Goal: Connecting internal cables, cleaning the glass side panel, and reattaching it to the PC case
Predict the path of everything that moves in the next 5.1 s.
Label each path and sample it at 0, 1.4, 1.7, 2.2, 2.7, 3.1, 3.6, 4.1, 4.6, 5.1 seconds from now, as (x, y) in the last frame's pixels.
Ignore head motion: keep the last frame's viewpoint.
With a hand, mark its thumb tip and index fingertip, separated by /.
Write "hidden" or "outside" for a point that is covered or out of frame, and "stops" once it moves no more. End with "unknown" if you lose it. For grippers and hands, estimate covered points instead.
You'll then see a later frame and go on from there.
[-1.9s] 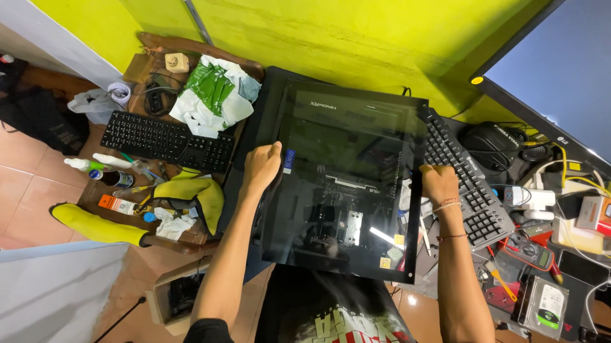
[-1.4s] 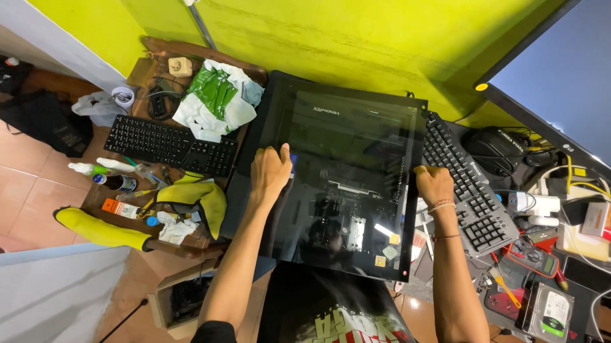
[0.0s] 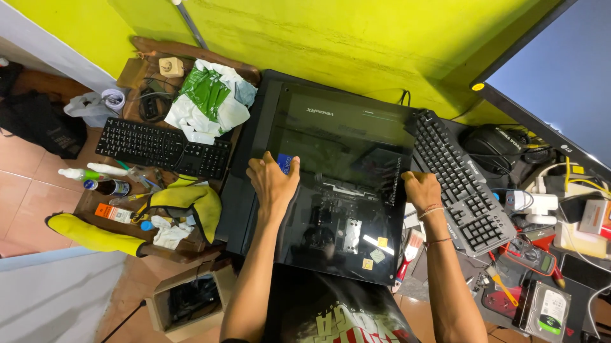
left hand: (294, 160)/(268, 156) (312, 178)/(276, 163) (311, 178)/(275, 162) (311, 178)/(276, 163) (307, 177)/(272, 161) (290, 175)/(267, 162) (347, 215)/(350, 208) (445, 294)/(444, 295) (446, 311)/(445, 306) (422, 268)/(418, 259)
right hand: (406, 174)/(404, 186) (405, 175)/(402, 190) (401, 176)/(400, 189) (399, 174)/(401, 184) (394, 181)/(401, 181) (398, 185)/(408, 173) (427, 241)/(433, 233) (432, 303)/(429, 297) (437, 275)/(440, 270) (437, 264)/(437, 264)

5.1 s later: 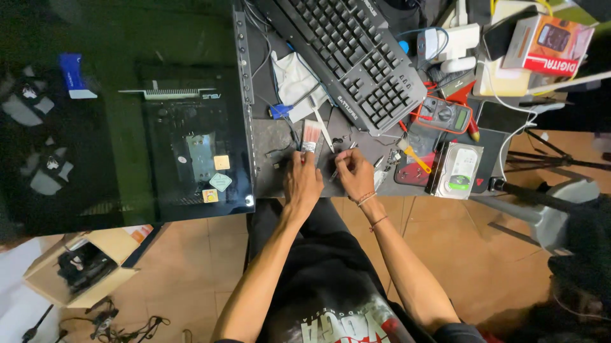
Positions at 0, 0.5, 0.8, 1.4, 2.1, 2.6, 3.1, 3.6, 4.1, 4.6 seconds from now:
yellow microfiber cloth: outside outside outside outside outside outside outside (106, 143) (53, 208) (91, 161)
left hand: (317, 171)/(311, 162) (309, 171)/(304, 149) (324, 149)/(318, 146) (343, 156)/(347, 150) outside outside unknown
right hand: (336, 160)/(337, 160) (328, 150)/(328, 147) (338, 148)/(332, 157) (350, 152)/(339, 148) (83, 182)/(68, 165) outside outside (43, 130)/(21, 92) (34, 180)/(33, 161) (97, 165)/(35, 110)

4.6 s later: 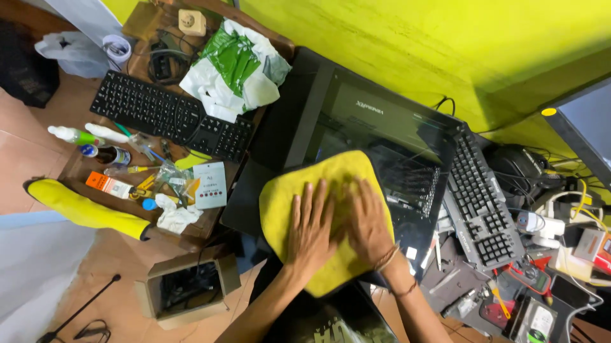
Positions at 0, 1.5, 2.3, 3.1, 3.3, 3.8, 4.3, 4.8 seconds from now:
yellow microfiber cloth: (325, 219) (409, 147) (396, 207) (384, 235) (380, 235) (316, 231) (305, 214) (330, 144)
left hand: (345, 231)/(334, 195) (445, 155)/(453, 123) (430, 212)/(433, 196) (412, 263)/(414, 238) (404, 265)/(406, 238) (333, 266)/(315, 241) (321, 230)/(304, 204) (336, 144)/(326, 111)
right hand: (348, 227)/(347, 187) (444, 145)/(455, 124) (444, 213)/(440, 206) (409, 261)/(434, 243) (407, 262)/(436, 243) (334, 281)/(327, 253) (321, 237)/(312, 210) (331, 133)/(335, 120)

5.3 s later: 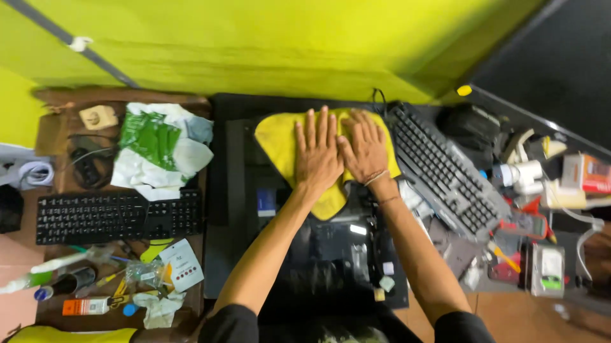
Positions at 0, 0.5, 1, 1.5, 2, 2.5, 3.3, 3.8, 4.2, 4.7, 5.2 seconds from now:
yellow microfiber cloth: (323, 154) (345, 180) (283, 169) (348, 191) (352, 143) (354, 173) (395, 265) (295, 262) (256, 203) (229, 275) (176, 289)
left hand: (343, 146)/(334, 115) (373, 197)/(377, 166) (299, 173)/(286, 147) (378, 212)/(385, 183) (384, 150)/(391, 122) (392, 185)/(402, 158) (420, 277)/(426, 261) (279, 274)/(273, 261) (208, 311)/(193, 302) (178, 332)/(191, 325) (191, 329)/(188, 315)
right hand: (339, 137)/(344, 121) (372, 191)/(379, 163) (294, 173)/(293, 144) (376, 207)/(387, 179) (383, 142)/(391, 119) (398, 182)/(402, 157) (375, 308)/(388, 296) (271, 323)/(281, 300) (229, 265)/(237, 235) (222, 334)/(211, 326) (206, 341)/(191, 325)

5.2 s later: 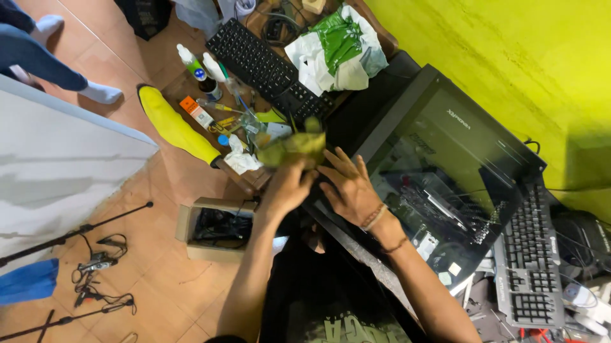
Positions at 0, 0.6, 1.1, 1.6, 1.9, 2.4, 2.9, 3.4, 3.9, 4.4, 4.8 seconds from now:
yellow microfiber cloth: (291, 148) (308, 155) stops
small black thumbscrew: hidden hidden hidden hidden hidden (487, 317) (476, 314) (470, 311) (473, 316) (470, 316) (463, 312)
left hand: (315, 171)/(314, 162) (459, 198)/(452, 209) (531, 327)/(516, 329) outside outside outside/(460, 341) (443, 331)/(438, 324) (446, 331)/(440, 325) (451, 330)/(444, 323) (457, 338)/outside (461, 313)/(465, 312)
right hand: (321, 186)/(317, 169) (454, 215)/(452, 206) (497, 328)/(500, 320) (461, 312)/(468, 309) (465, 310)/(468, 309) (484, 316)/(485, 312) (473, 315)/(475, 311) (470, 313)/(473, 309) (474, 318)/(473, 318) (470, 316)/(469, 320) (455, 313)/(464, 310)

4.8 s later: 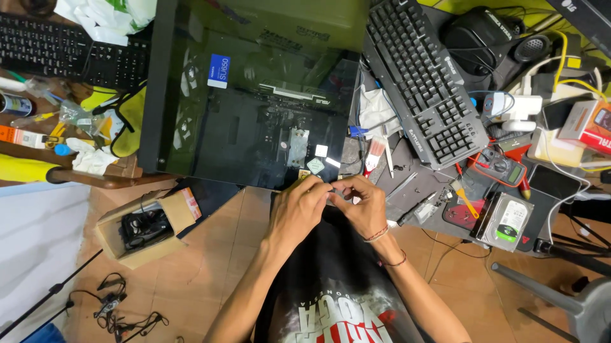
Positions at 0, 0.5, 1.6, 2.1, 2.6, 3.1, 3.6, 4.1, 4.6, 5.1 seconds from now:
left hand: (325, 193)/(330, 189) (334, 189)/(330, 191) (329, 190)/(338, 185) (330, 193)/(343, 189) (332, 192)/(340, 183) (337, 194)/(344, 181) (334, 198)/(349, 182) (332, 196)/(346, 184) (332, 195)/(347, 177) (332, 193)/(346, 172)
right hand: (328, 195)/(334, 187) (356, 190)/(355, 180) (393, 174)/(398, 170) (388, 179)/(392, 171) (380, 180)/(381, 170) (375, 182)/(377, 172) (371, 183)/(373, 172) (363, 182)/(362, 170) (364, 171)/(359, 166) (375, 170)/(370, 166)

